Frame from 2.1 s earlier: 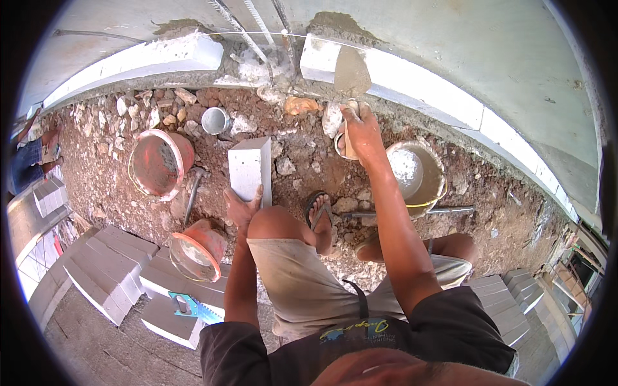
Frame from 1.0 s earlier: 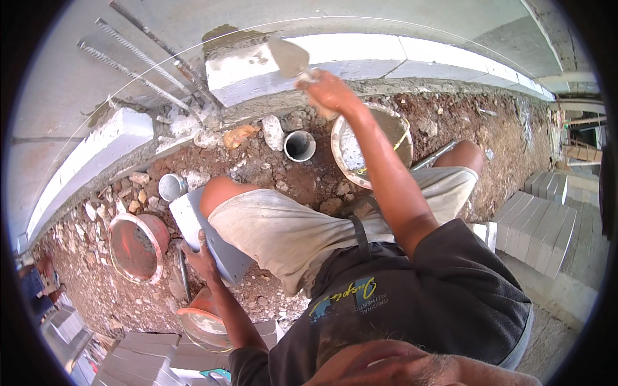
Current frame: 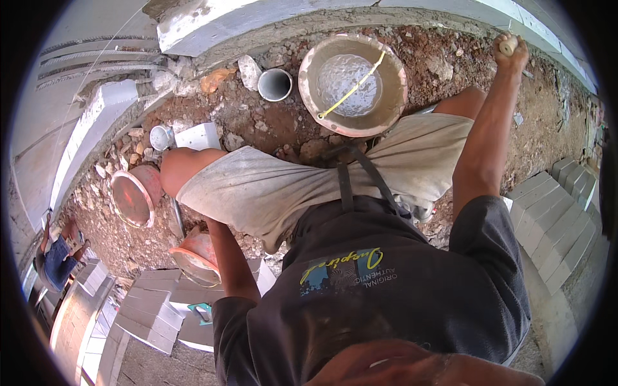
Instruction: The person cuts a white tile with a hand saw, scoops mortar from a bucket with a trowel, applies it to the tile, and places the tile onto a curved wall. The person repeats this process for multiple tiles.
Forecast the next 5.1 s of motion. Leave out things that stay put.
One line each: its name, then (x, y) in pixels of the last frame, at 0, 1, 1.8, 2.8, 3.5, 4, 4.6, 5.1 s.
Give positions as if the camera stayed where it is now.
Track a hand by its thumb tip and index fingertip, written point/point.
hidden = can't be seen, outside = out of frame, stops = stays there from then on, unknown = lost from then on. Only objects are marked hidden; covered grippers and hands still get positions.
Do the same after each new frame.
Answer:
trowel with wooden handle: (508, 43) (391, 75) (351, 84) (351, 109) (357, 69) outside outside outside
mortar bucket with yellow handle: (352, 85) (352, 85) (352, 84) (340, 83) (326, 70) stops
short white concrete block: (197, 145) (172, 168) stops
left hand: (209, 184)/(187, 187) (164, 179)/(157, 178) (316, 78)/(298, 78) (314, 69)/(313, 49) (298, 59)/(298, 45) (309, 57)/(309, 43) (308, 58)/(308, 43) (303, 58)/(303, 43)
right hand: (513, 37)/(503, 30) (425, 103)/(425, 95) (370, 99)/(371, 91) (363, 123)/(368, 117) (382, 88)/(383, 90) outside outside outside

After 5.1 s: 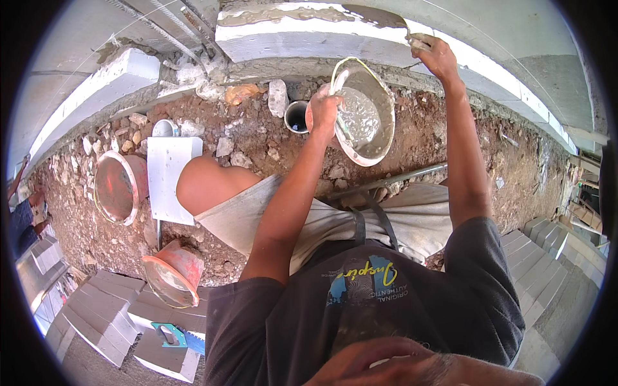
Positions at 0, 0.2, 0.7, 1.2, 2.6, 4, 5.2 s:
trowel with wooden handle: (394, 23) (410, 78) (361, 160) (388, 93) (408, 112) (473, 54) (423, 111)
mortar bucket with yellow handle: (359, 113) (362, 116) (374, 124) (373, 117) (378, 119) (370, 114) (376, 116)
left hand: (340, 99)/(342, 85) (339, 101)/(342, 88) (343, 107)/(348, 95) (333, 101)/(337, 84) (341, 101)/(345, 89) (323, 97)/(324, 84) (351, 99)/(346, 86)
right hand: (416, 52)/(413, 40) (438, 99)/(432, 94) (380, 167)/(377, 168) (423, 121)/(413, 122) (435, 134)/(431, 127) (491, 80)/(489, 72) (442, 139)/(436, 134)

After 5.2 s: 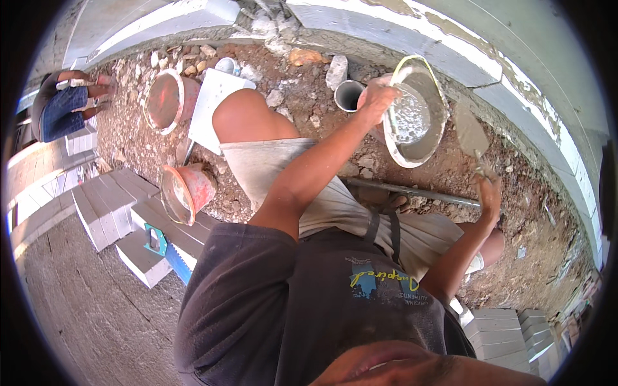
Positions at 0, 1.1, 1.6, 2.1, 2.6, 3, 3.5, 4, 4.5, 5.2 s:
trowel with wooden handle: (472, 138) (401, 130) stops
mortar bucket with yellow handle: (410, 114) (378, 109) stops
short white concrete block: (214, 106) (214, 106) (222, 109) (229, 104) (278, 87) hidden outside outside outside outside
left hand: (402, 95)/(403, 82) (204, 45)/(199, 40) (250, 94)/(224, 76) (246, 114)/(247, 86) (226, 136)/(214, 74) (255, 72)/outside outside outside/(293, 3) outside/(295, 2) outside
right hand: (479, 174)/(476, 167) (427, 137)/(430, 130) (375, 137)/(379, 130) (376, 143)/(377, 135) (425, 210)/(437, 177) unknown

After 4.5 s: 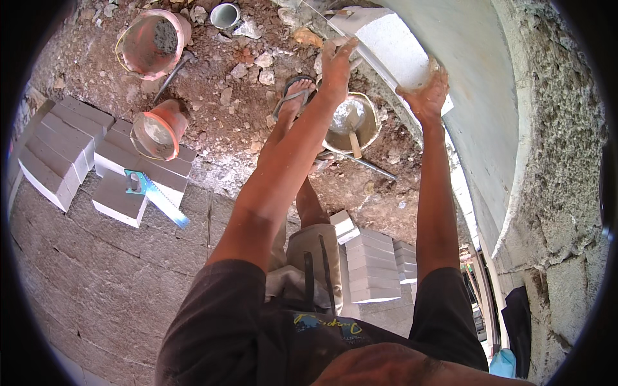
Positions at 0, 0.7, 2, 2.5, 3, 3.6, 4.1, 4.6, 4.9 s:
short white concrete block: (392, 54) (400, 61) (408, 75) (397, 58) (396, 59) (397, 59) (401, 58) (404, 71) (401, 77)
left hand: (352, 43)/(346, 36) (370, 37)/(355, 23) (376, 35)/(345, 13) (383, 46)/(345, 26) (383, 49)/(352, 28) (389, 51)/(349, 28) (387, 51)/(356, 29) (383, 44)/(359, 22) (377, 41)/(357, 24)
right hand: (397, 86)/(431, 59) (418, 90)/(436, 68) (422, 91)/(441, 72) (419, 95)/(433, 77) (421, 99)/(436, 81) (421, 96)/(437, 78) (415, 93)/(431, 77) (419, 91)/(434, 75) (421, 92)/(435, 77)

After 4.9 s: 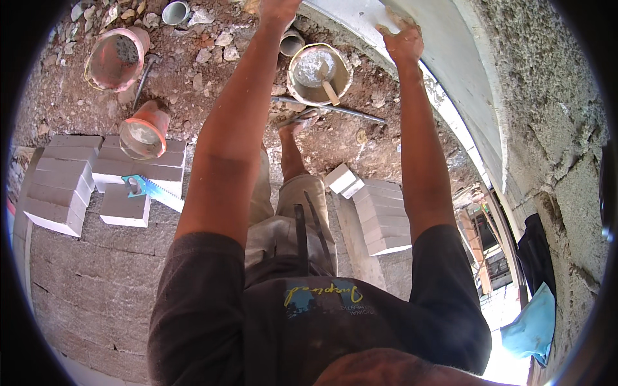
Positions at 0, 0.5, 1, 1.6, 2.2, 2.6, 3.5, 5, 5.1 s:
left hand: outside outside outside (315, 11)/outside (151, 136)/(153, 128) (172, 198)/(170, 192) (379, 180)/(384, 178) (370, 257)/(370, 232) (370, 260)/(369, 237)
right hand: (378, 26)/(388, 9) (377, 24)/(388, 10) (376, 23)/(387, 9) (373, 32)/(385, 23) (330, 173)/(326, 170) (328, 172)/(325, 170) (328, 237)/(326, 234) (367, 255)/(362, 243) (367, 256)/(360, 244)

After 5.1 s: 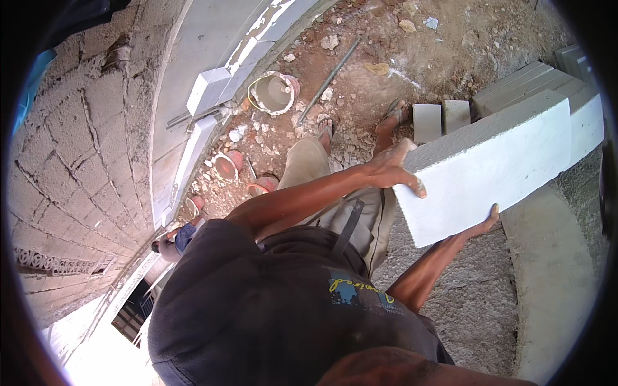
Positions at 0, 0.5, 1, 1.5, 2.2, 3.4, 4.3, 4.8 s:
trowel with wooden handle: (287, 90) (287, 90) (287, 90) (287, 90) (284, 89) (245, 134) (289, 93) (230, 125)
long white concrete block: (485, 169) (346, 152) (268, 174) (250, 175) (248, 166) (234, 173) (259, 172) (236, 169)
left hand: (421, 195)/(413, 152) (323, 176)/(341, 179) (270, 202)/(288, 198) (251, 199)/(264, 199) (239, 193)/(242, 193) (249, 174)/(234, 175) (270, 203)/(258, 202) (257, 179)/(242, 181)
right hand: (497, 205)/(488, 189) (397, 126)/(394, 125) (279, 146)/(289, 150) (297, 89)/(301, 76) (298, 83)/(300, 81) (255, 121)/(246, 122) (297, 83)/(301, 81) (233, 108)/(238, 107)

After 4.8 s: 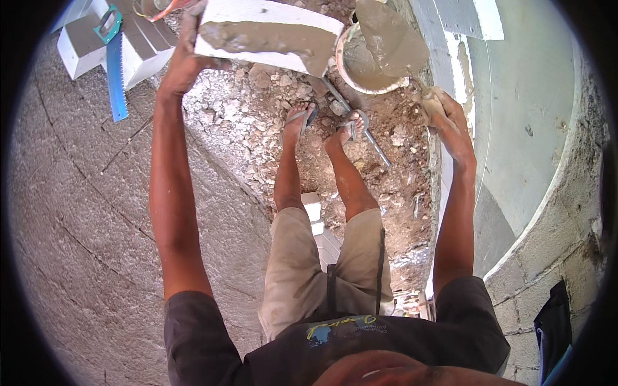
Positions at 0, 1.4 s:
trowel with wooden handle: (397, 48) (379, 66)
long white concrete block: (268, 37) (255, 69)
left hand: (224, 60)/(212, 2) (234, 103)/(202, 41)
right hand: (428, 106)/(420, 99) (319, 98)/(339, 51)

